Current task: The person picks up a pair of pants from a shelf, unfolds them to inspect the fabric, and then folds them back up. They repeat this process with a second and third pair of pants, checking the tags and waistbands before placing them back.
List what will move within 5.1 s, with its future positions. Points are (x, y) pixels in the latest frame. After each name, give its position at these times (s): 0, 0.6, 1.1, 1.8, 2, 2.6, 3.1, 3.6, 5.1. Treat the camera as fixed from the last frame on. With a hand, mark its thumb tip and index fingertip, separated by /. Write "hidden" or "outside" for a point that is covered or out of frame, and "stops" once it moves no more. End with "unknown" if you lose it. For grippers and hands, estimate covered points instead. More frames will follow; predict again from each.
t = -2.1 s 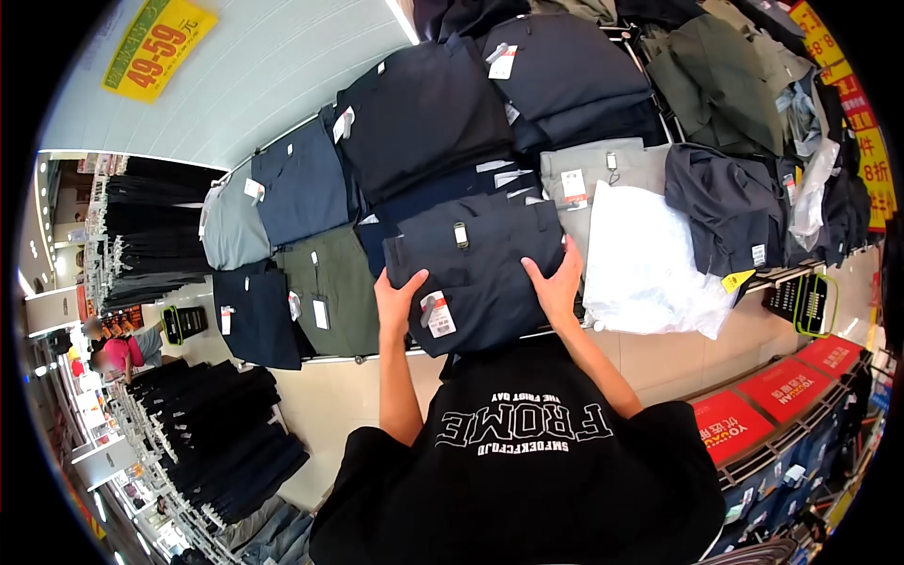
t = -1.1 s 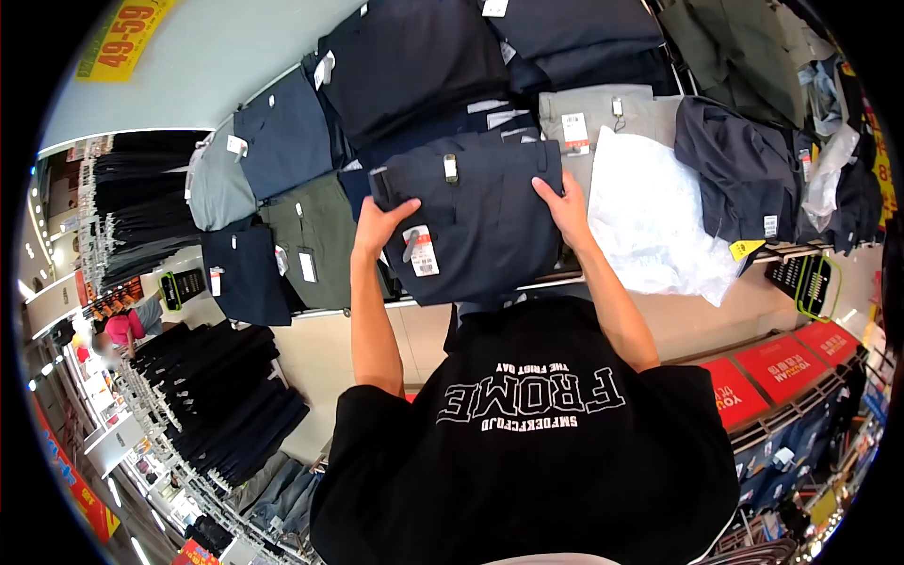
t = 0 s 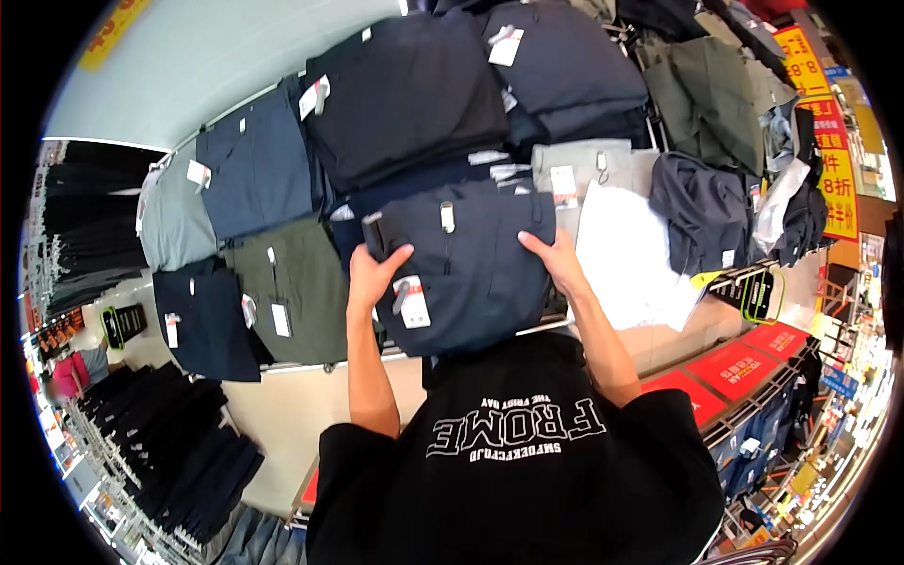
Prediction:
left hand: (408, 247)/(396, 248) (408, 239)/(391, 243) (406, 237)/(378, 243) (403, 236)/(377, 243) (403, 237)/(378, 244) (406, 232)/(394, 236) (403, 235)/(386, 244) stops
right hand: (522, 235)/(519, 227) (520, 234)/(515, 220) (519, 225)/(513, 220) (518, 224)/(513, 218) stops

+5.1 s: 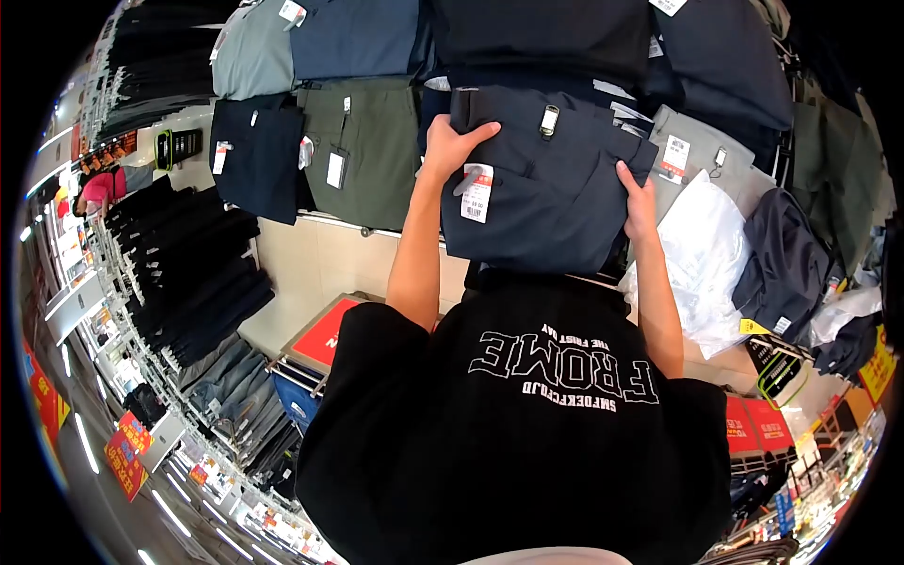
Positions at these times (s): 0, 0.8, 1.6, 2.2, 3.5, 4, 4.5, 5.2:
folded dark navy pants: (540, 181) (670, 205) (794, 285) (561, 183) (576, 188) (569, 186) (601, 176) (562, 174)
left hand: (494, 125)/(476, 128) (546, 215)/(489, 148) (670, 398)/(713, 322) (488, 113)/(467, 89) (529, 187)/(535, 185) (513, 149)/(522, 148) (573, 100)/(579, 95) (472, 113)/(451, 111)
right hand: (619, 164)/(614, 158) (758, 242)/(767, 230) (806, 375)/(825, 337) (646, 176)/(648, 178) (508, 186)/(490, 168) (500, 177)/(478, 170) (656, 143)/(678, 139) (659, 160)/(658, 162)

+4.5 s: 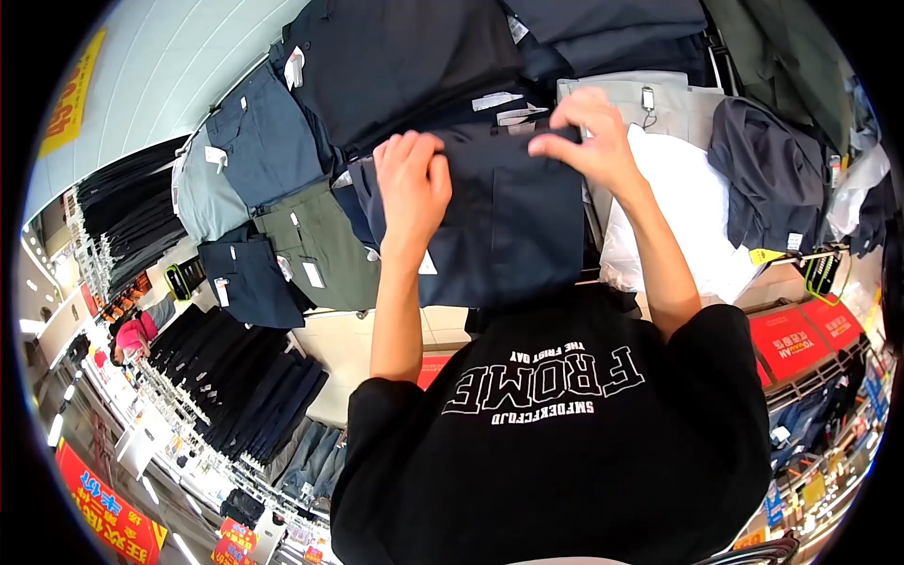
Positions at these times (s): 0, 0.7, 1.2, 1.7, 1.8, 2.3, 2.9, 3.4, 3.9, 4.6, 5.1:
folded dark navy pants: (494, 215) (477, 213) (477, 216) (474, 217) (473, 216) (489, 274) (669, 60) outside (604, 9) outside outside
left hand: (432, 157)/(436, 148) (378, 197)/(365, 200) (386, 176)/(383, 171) (390, 180)/(383, 168) (395, 177)/(389, 165) (386, 316)/(374, 301) outside outside (603, 16)/outside outside (617, 123)/(624, 111)
right hand: (533, 152)/(559, 129) (567, 150)/(569, 152) (548, 165)/(547, 151) (538, 156)/(536, 144) (537, 149)/(534, 144) (613, 274)/(596, 246) unknown

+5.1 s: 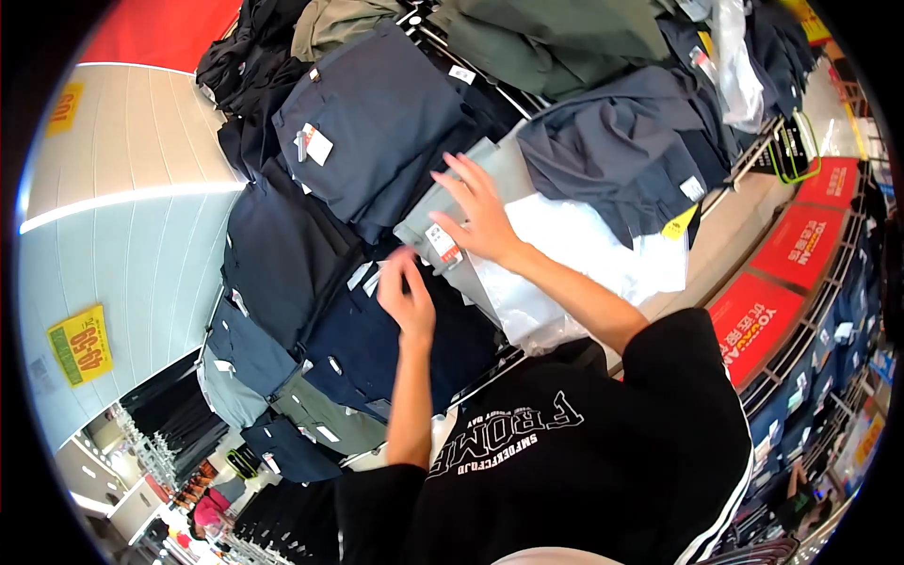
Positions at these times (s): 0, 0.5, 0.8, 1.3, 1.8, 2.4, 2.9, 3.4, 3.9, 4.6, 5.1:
flat white plastic bag: (579, 261) (579, 261) (560, 276) (562, 298) (430, 361) (331, 539) (377, 336) (385, 353) stops
gray pants with yellow tag: (621, 148) (621, 148) (621, 148) (621, 148) (621, 148) (621, 148) (621, 148) (609, 164) (705, 216) (699, 273) (633, 381)
left hand: (410, 260)/(410, 247) (478, 367)/(478, 355) (511, 392)/(515, 381) (509, 402)/(512, 389) (467, 423)/(439, 437) (379, 538)/(368, 550) (379, 397)/(378, 393) (399, 419)/(398, 410) (551, 308)/(546, 297) (729, 336)/(715, 306) (707, 405)/(691, 380)
right hand: (441, 213)/(445, 171) (572, 307)/(597, 291) (563, 330)/(575, 323) (572, 357)/(574, 356) (575, 441)/(568, 429) (636, 256)/(633, 244) (625, 262)/(622, 252) (638, 184)/(669, 142) (762, 365)/(752, 346) (720, 177)/(704, 149) (689, 290)/(667, 284)

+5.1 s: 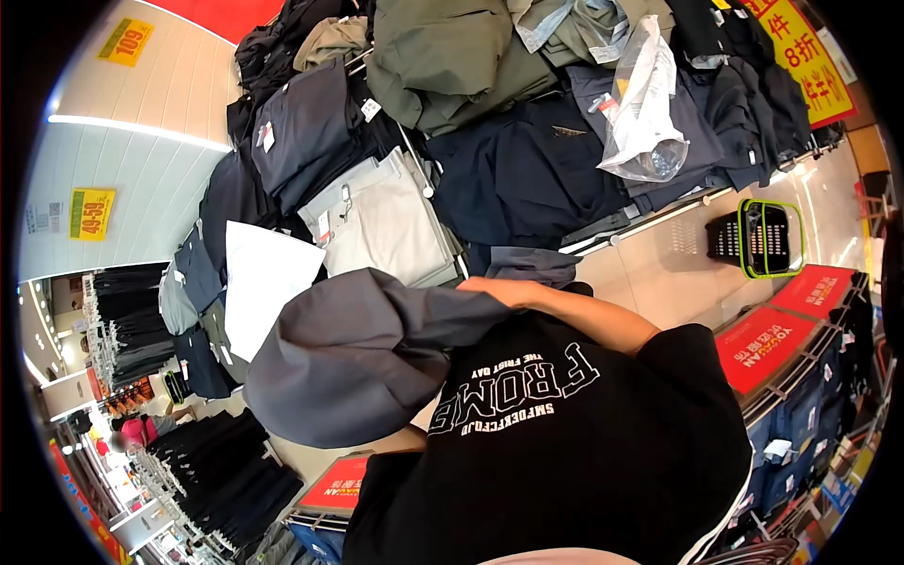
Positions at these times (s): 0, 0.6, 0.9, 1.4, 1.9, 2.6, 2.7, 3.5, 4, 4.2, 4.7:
gray pants with yellow tag: (360, 353) (370, 338) (370, 342) (443, 319) (484, 313) (489, 226) (487, 230) (428, 282) (417, 325) (445, 317) (481, 323)
left hand: (324, 354)/(314, 323) (343, 326)/(334, 293) (335, 342)/(326, 309) (418, 318)/(419, 283) (430, 318)/(423, 310) (414, 295)/(430, 278) (400, 291)/(427, 270) (369, 295)/(377, 269) (353, 339)/(347, 309) (423, 319)/(418, 288) (494, 343)/(501, 302)
right hand: (463, 309)/(448, 298) (508, 212)/(537, 164) (508, 212)/(536, 164) (455, 279)/(444, 221) (472, 292)/(464, 246) (535, 159)/(524, 129) (540, 155)/(528, 127) (461, 313)/(452, 289) (499, 330)/(487, 300) (519, 328)/(504, 274) (554, 347)/(552, 326)

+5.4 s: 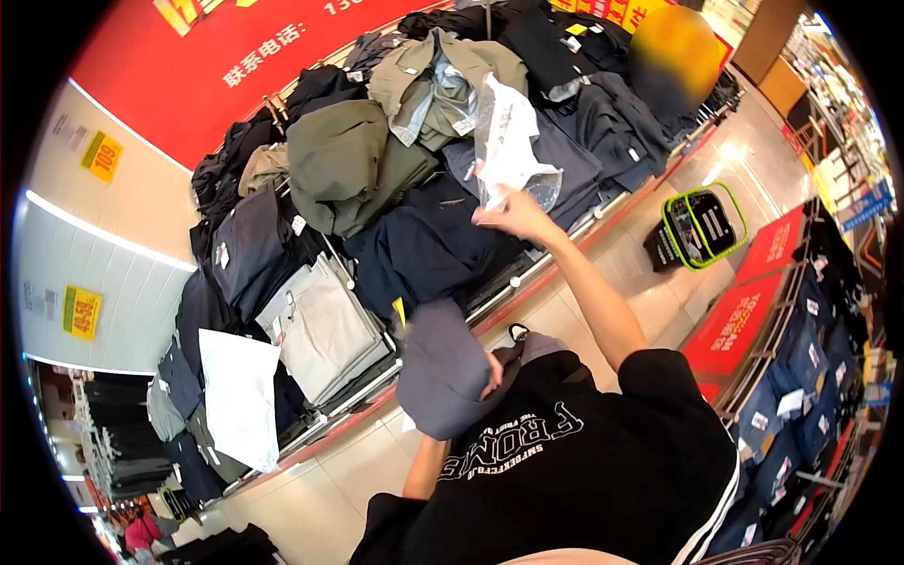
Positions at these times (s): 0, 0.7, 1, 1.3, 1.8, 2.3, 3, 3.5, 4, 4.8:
gray pants with yellow tag: hidden hidden hidden hidden (503, 389) (548, 381) (598, 324) (613, 301) (611, 321) (502, 342)
clear plastic bag with white paper: (511, 148) (249, 261) (319, 322) (327, 334) (327, 334) (327, 334) (327, 334) (327, 334) (327, 334) hidden
right hand: (480, 220)/(491, 193) (327, 286)/(322, 278) (352, 278)/(351, 268) (414, 326)/(411, 331) (483, 351)/(475, 336) (543, 349)/(509, 353) (656, 282)/(666, 270) (711, 251)/(714, 241) (685, 239)/(682, 232) (570, 335)/(539, 296)

